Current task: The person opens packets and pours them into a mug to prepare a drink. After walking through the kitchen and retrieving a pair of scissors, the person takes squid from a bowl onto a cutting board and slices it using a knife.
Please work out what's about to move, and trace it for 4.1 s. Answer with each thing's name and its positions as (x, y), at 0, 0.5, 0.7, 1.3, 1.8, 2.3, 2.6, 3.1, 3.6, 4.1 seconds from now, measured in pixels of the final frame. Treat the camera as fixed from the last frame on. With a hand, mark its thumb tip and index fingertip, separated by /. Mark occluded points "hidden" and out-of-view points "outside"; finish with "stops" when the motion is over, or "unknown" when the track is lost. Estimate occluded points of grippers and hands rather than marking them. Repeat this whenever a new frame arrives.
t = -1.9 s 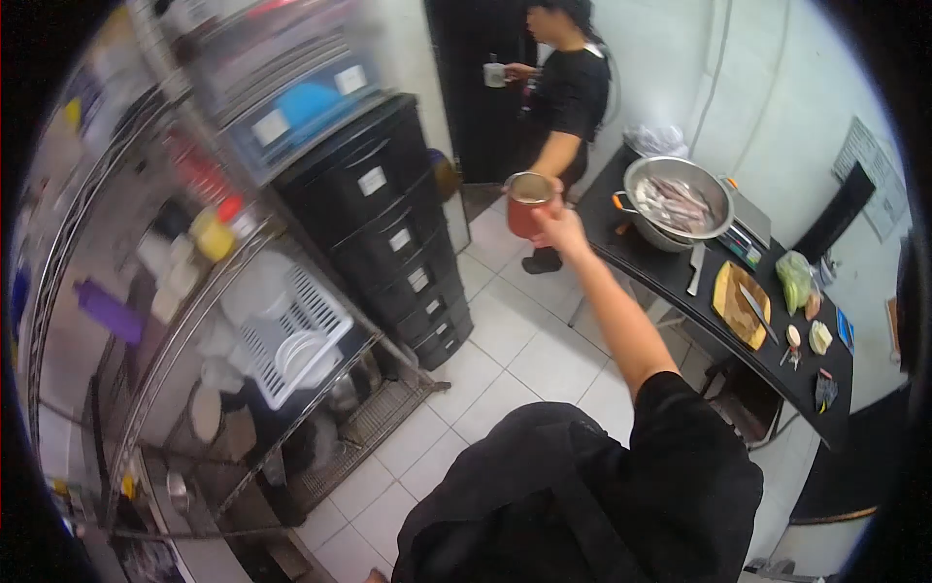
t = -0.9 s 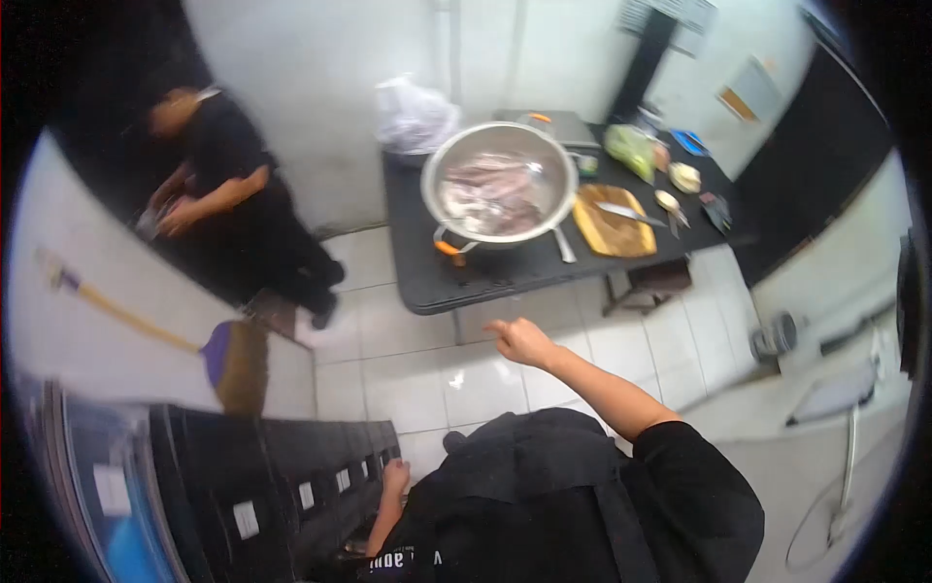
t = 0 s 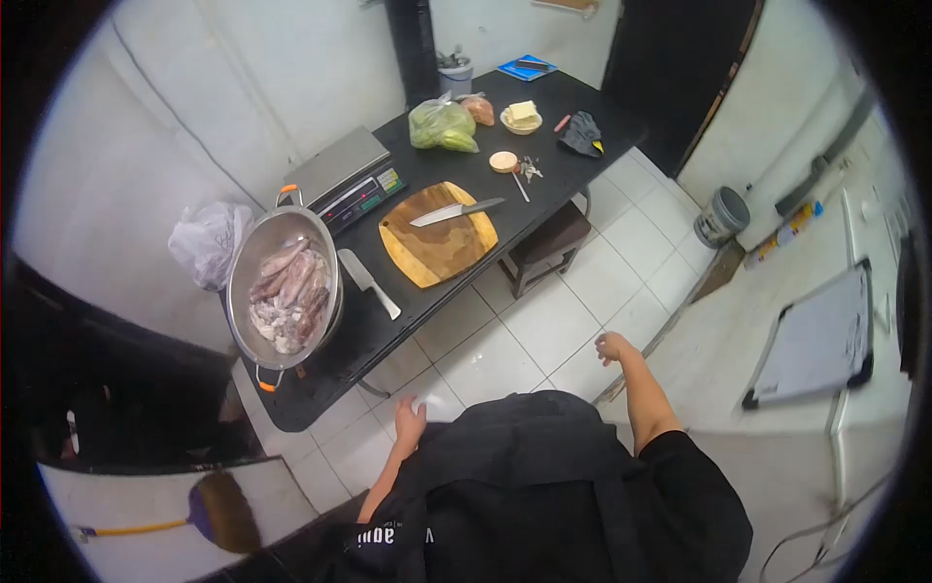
all-steel chef's knife: (367, 283) (367, 283) (367, 283) (367, 283) (367, 283) (364, 270) (386, 254) (395, 233) (404, 236) (443, 219)
gray-handled knife: (457, 211) (457, 211) (457, 211) (456, 201) (451, 227) (456, 226) (456, 226) (456, 226) (449, 227) (480, 217)
small round cream-colored container: (504, 162) (504, 162) (504, 162) (504, 162) (504, 162) (504, 162) (504, 162) (532, 143) (546, 155) (546, 155)
left hand: (423, 405)/(416, 396) (388, 262)/(377, 259) (388, 254)/(375, 249) (408, 254)/(397, 245) (393, 302)/(373, 307) (384, 293)/(385, 301) (407, 277)/(404, 287) (417, 261)/(418, 278) (424, 261)/(415, 271) (442, 246)/(429, 253)
right hand: (601, 349)/(598, 348) (533, 245)/(532, 240) (552, 218)/(552, 214) (486, 185)/(472, 173) (484, 220)/(470, 212) (520, 188)/(507, 185) (514, 171)/(513, 151) (528, 149)/(536, 141) (470, 227)/(462, 217) (494, 208)/(502, 221)

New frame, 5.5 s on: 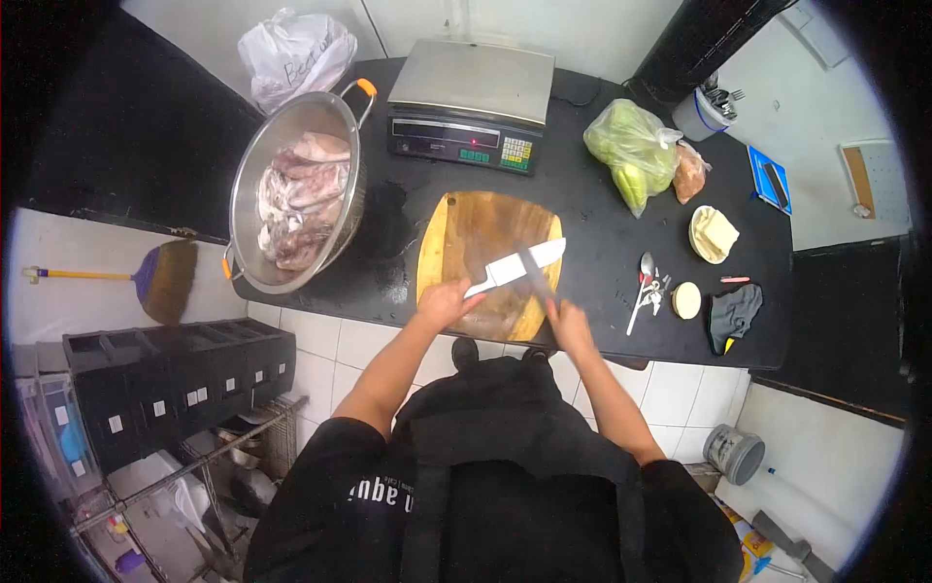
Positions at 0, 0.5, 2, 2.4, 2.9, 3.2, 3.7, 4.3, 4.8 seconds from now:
gray-handled knife: (540, 284) (563, 250) (560, 276) (560, 277) (557, 278) (503, 266) (551, 265) (527, 294) (526, 275)
right hand: (550, 301)/(559, 312) (564, 249)/(576, 263) (576, 303)/(573, 285) (573, 300)/(571, 281) (565, 301)/(568, 290) (513, 281)/(511, 278) (560, 280)/(569, 288) (544, 308)/(553, 320) (543, 303)/(544, 286)

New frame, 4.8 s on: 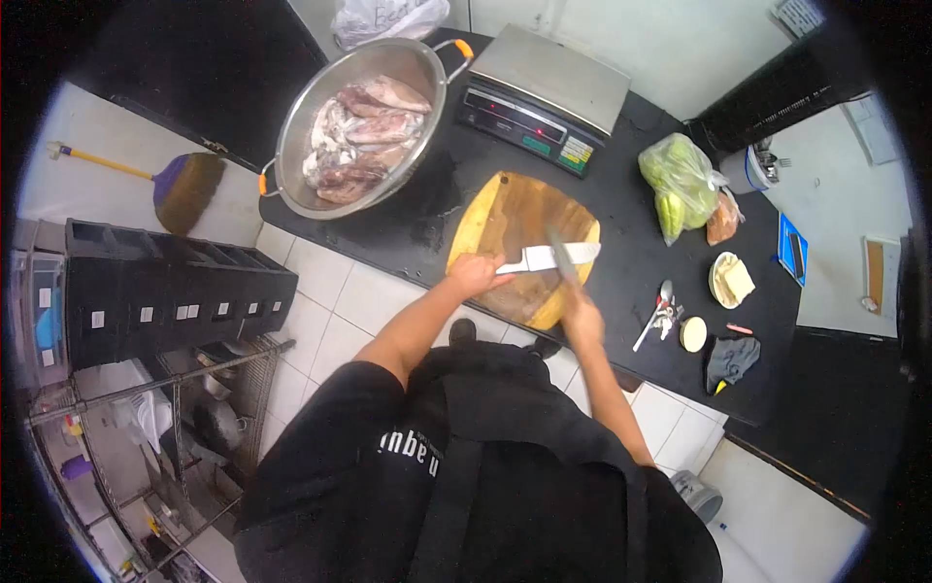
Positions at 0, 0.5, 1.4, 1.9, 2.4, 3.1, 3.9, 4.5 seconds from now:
all-steel chef's knife: (548, 258) (552, 261) (534, 259) (525, 246) (454, 206) hidden hidden hidden
gray-handled knife: (565, 265) (508, 273) (581, 245) (605, 235) (580, 276) (668, 400) hidden hidden
left hand: (512, 278)/(495, 265) (515, 284)/(502, 268) (501, 283)/(491, 272) (488, 282)/(470, 271) (431, 249)/(416, 242) (702, 410)/(720, 391) outside outside
right hand: (569, 297)/(573, 282) (547, 278)/(547, 263) (594, 262)/(599, 269) (601, 257)/(606, 252) (553, 303)/(560, 275) (694, 484)/(697, 478) outside outside

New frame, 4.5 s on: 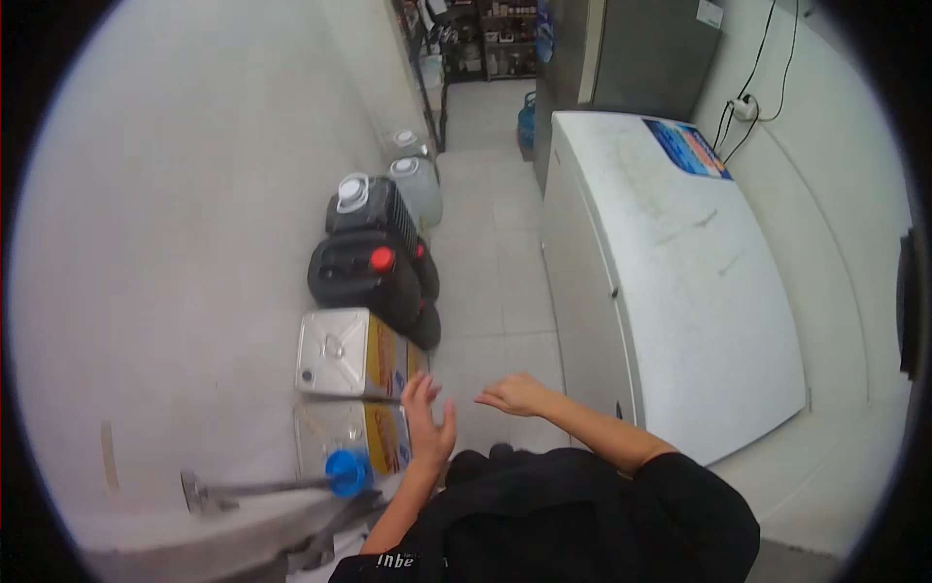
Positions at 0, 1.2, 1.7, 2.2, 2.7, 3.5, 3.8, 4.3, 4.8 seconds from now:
left hand: (449, 400)/(434, 380) outside outside (477, 22)/(478, 19) (525, 12)/(527, 9) (585, 15)/(586, 13) (620, 15)/(622, 11) (652, 26)/(655, 23) (685, 40)/(687, 39)
right hand: (480, 402)/(489, 399) (477, 41)/(481, 47) (500, 25)/(502, 30) (536, 26)/(538, 23) (534, 29)/(535, 31) (585, 30)/(587, 32) (607, 38)/(610, 40) (650, 41)/(651, 43) (684, 51)/(685, 52)

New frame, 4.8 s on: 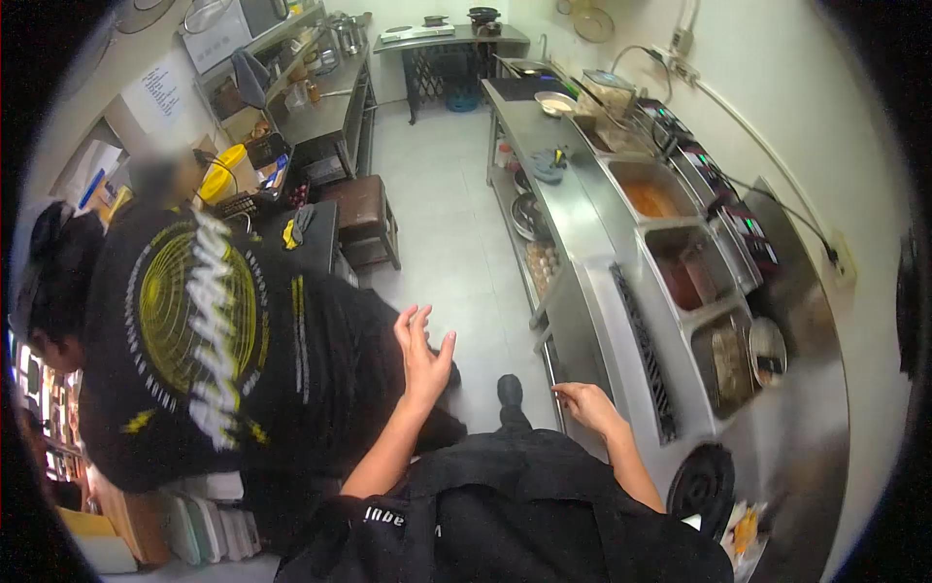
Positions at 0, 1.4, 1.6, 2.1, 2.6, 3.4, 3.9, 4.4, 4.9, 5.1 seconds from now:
left hand: (450, 336)/(429, 309) (305, 181)/(282, 174) (289, 164)/(269, 161) (165, 171)/(157, 173) (159, 198)/(156, 201) (162, 199)/(158, 202) (161, 205)/(156, 212) (305, 71)/(293, 68) (352, 103)/(335, 112) (379, 93)/(369, 97)
right hand: (568, 399)/(557, 389) (374, 138)/(369, 145) (340, 133)/(331, 134) (333, 156)/(327, 161) (302, 182)/(298, 186) (300, 183)/(300, 186) (338, 144)/(335, 148) (402, 78)/(400, 80) (400, 70)/(400, 72) (384, 54)/(384, 58)

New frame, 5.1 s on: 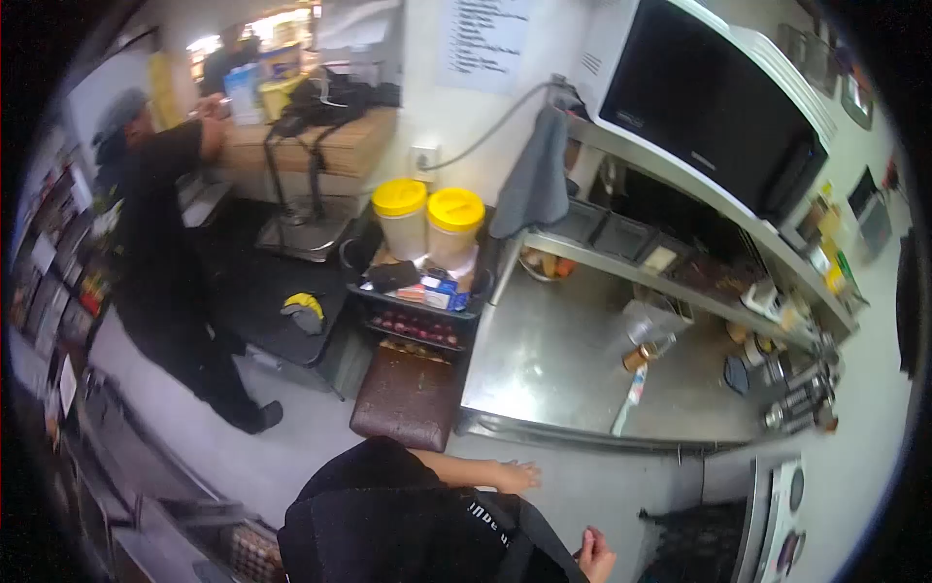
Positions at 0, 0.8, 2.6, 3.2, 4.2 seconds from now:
left hand: (526, 496)/(539, 473) (355, 571)/(351, 568) unknown

